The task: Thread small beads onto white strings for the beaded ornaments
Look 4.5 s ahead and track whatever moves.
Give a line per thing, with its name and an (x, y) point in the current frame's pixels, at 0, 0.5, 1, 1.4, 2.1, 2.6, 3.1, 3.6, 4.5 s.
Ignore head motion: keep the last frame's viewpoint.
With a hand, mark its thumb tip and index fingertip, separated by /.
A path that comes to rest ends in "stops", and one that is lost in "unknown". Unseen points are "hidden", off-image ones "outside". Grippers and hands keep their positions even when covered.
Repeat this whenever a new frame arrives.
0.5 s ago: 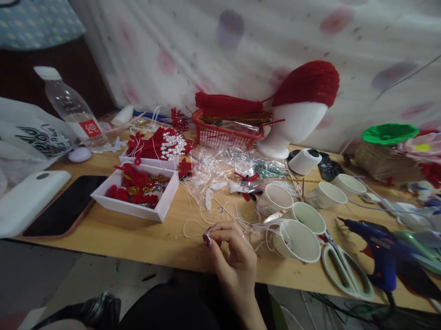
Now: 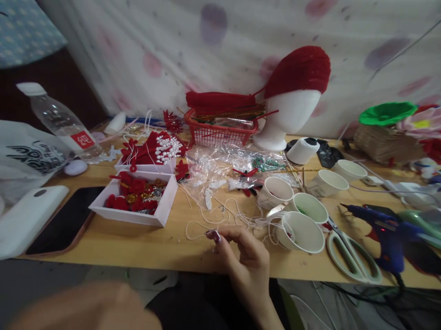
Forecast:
thin white string: (206, 234) (215, 233) (220, 227) (223, 225) (222, 226) (217, 228) (215, 230) stops
clear plastic bag of white beads: (205, 174) (205, 174) (205, 174) (205, 174) (205, 174) (208, 176) (212, 177) (213, 190) (212, 184)
right hand: (218, 235)/(212, 238) (221, 237)/(217, 240) (222, 233)/(218, 234) (227, 234)/(218, 235) (232, 234)/(226, 237) (227, 230)/(219, 238) (223, 233)/(214, 239) (224, 234)/(215, 241) (221, 236)/(213, 241)

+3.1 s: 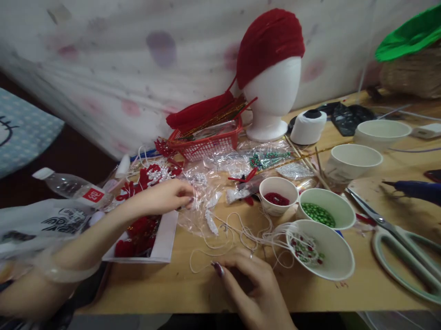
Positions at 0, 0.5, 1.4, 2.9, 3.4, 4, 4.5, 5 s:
thin white string: (210, 263) (211, 264) (210, 265) (213, 261) (212, 261) (217, 232) (221, 228) (222, 232)
clear plastic bag of white beads: (201, 199) (211, 209) (206, 205) (202, 201) (200, 201) (197, 194) stops
left hand: (187, 200)/(196, 207) (214, 212)/(217, 213) (206, 196)/(203, 203) (197, 190)/(195, 196) (189, 188)/(189, 195) (216, 216)/(221, 219) (220, 222)/(225, 222) (222, 225)/(224, 225)
right hand: (219, 266)/(211, 275) (220, 266)/(213, 277) (220, 269)/(213, 276) (222, 266)/(216, 272) (222, 263)/(217, 271) (223, 241)/(214, 245) (226, 237)/(222, 249) (227, 238)/(224, 253)

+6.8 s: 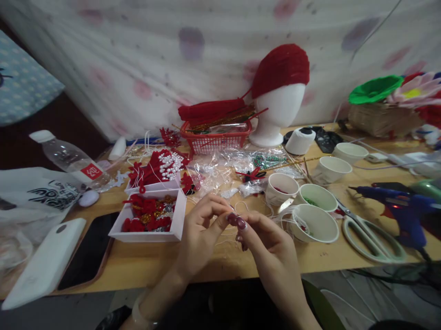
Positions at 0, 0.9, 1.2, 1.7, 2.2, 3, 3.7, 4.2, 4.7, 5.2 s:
thin white string: (234, 214) (223, 213) (229, 221) (226, 229) (256, 217) (214, 177) (185, 164) (156, 149) (200, 144) (227, 144)
left hand: (233, 211)/(235, 220) (204, 201)/(207, 208) (201, 202)/(206, 213) (167, 198)/(176, 213) (217, 203)/(216, 212) (227, 194)/(225, 206) (205, 190)/(201, 194) (187, 191)/(182, 198) (180, 205)/(182, 209) (196, 201)/(192, 205)
right hand: (237, 220)/(229, 221) (233, 230)/(232, 237) (252, 225)/(250, 237) (274, 252)/(276, 261) (316, 167)/(321, 173) (186, 112)/(188, 118) (108, 89)/(98, 94) (101, 75)/(82, 79) (238, 70)/(235, 84) (287, 69)/(276, 85)

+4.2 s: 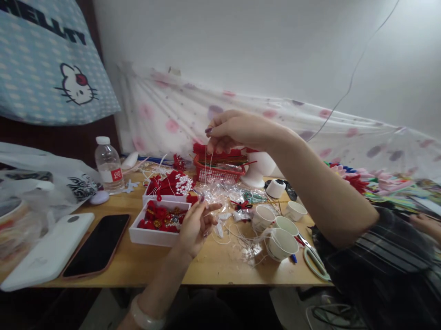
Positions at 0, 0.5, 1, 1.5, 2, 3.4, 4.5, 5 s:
thin white string: (208, 170) (231, 173) (243, 176) (247, 178) (243, 180) (239, 216) (233, 218) (219, 225)
left hand: (207, 202)/(204, 205) (216, 203)/(206, 212) (223, 204)/(212, 211) (227, 204)/(215, 211) (238, 179)/(225, 184) (247, 201)/(245, 203) (242, 200)/(238, 205) (194, 191)/(196, 191)
right hand: (208, 138)/(210, 141) (254, 147)/(252, 151) (273, 151)/(268, 155) (278, 152)/(277, 157) (257, 183)/(255, 186) (242, 212)/(233, 212) (234, 215)/(229, 223) (235, 234)/(231, 245)

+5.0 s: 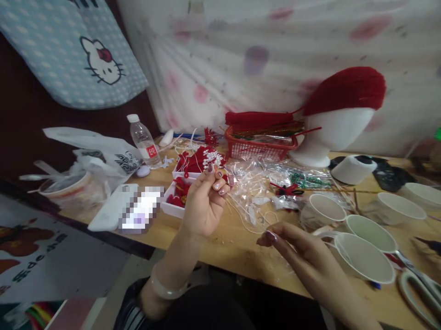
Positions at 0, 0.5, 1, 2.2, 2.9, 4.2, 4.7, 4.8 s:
thin white string: (244, 218) (244, 222) (243, 219) (275, 221) (266, 225) stops
left hand: (215, 171)/(214, 172) (212, 170)/(209, 173) (213, 167)/(213, 176) (272, 209)/(266, 213) (267, 227)/(270, 231) (266, 233)/(265, 239) stops
right hand: (268, 233)/(261, 244) (280, 252)/(274, 255) (285, 252)/(277, 255) (287, 228)/(287, 222) (268, 225)/(267, 223) (267, 229)/(265, 232) stops

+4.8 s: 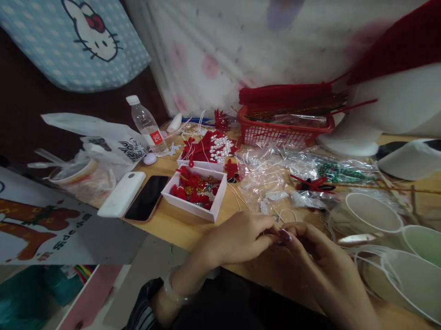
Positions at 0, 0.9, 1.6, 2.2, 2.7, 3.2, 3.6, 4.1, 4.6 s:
thin white string: (280, 228) (288, 234) (292, 246) (294, 245) (291, 241) (292, 239) (294, 235) (292, 241) (266, 234)
left hand: (280, 237)/(279, 245) (287, 240)/(286, 246) (292, 250)/(290, 256) (292, 238)/(284, 246) (296, 238)/(284, 244) (289, 234)/(279, 241) (275, 230)/(268, 236) (243, 239)/(234, 246) (211, 241)/(212, 231)
right hand: (282, 234)/(280, 237) (296, 236)/(289, 234) (300, 244)/(298, 256) (301, 247)/(299, 234) (294, 237)/(291, 241) (297, 235)/(290, 231) (334, 235)/(322, 238) (372, 240)/(355, 242) (310, 231)/(303, 237)

